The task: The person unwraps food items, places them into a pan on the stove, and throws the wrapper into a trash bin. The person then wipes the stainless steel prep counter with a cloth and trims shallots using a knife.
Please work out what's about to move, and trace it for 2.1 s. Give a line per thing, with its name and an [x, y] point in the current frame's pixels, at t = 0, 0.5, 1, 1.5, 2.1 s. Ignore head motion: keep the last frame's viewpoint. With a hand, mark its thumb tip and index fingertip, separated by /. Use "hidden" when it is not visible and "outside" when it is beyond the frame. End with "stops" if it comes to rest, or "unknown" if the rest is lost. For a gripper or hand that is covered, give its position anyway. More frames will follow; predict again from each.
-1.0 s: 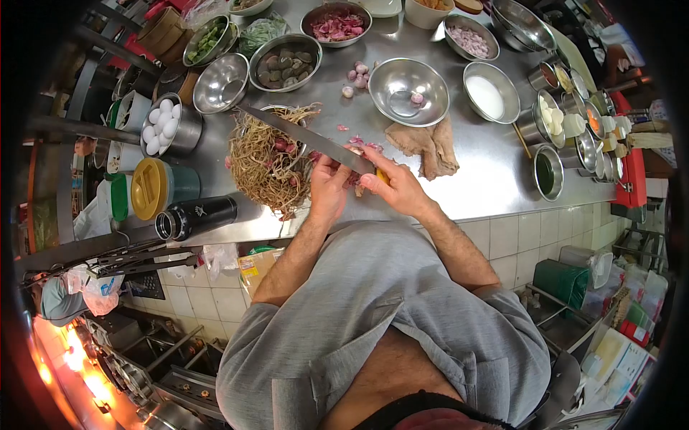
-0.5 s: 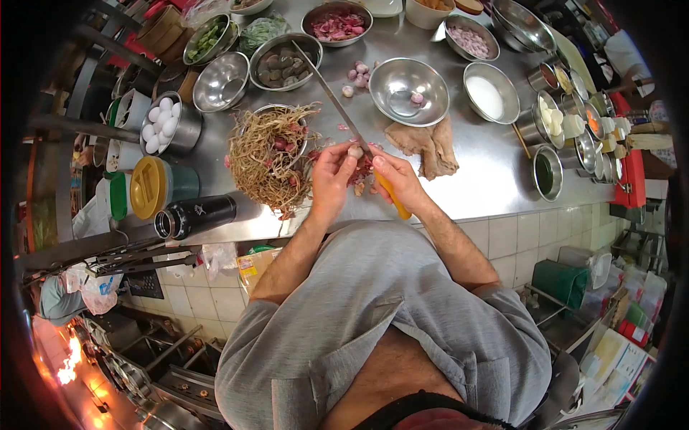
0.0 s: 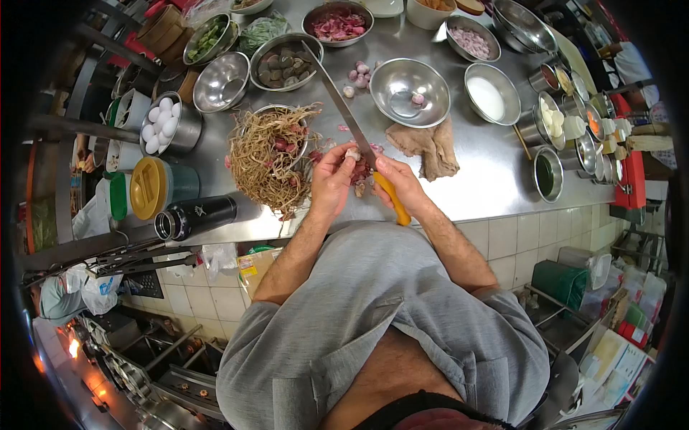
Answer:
long knife with yellow handle: [355, 130] [333, 150] [351, 141] [333, 151] [377, 135]
left hand: [350, 156]/[354, 143] [352, 158]/[348, 145] [360, 166]/[354, 153] [357, 160]/[351, 146] [352, 154]/[349, 145]
right hand: [380, 157]/[363, 151] [368, 176]/[365, 145] [373, 163]/[364, 149] [367, 176]/[366, 148] [388, 153]/[378, 144]

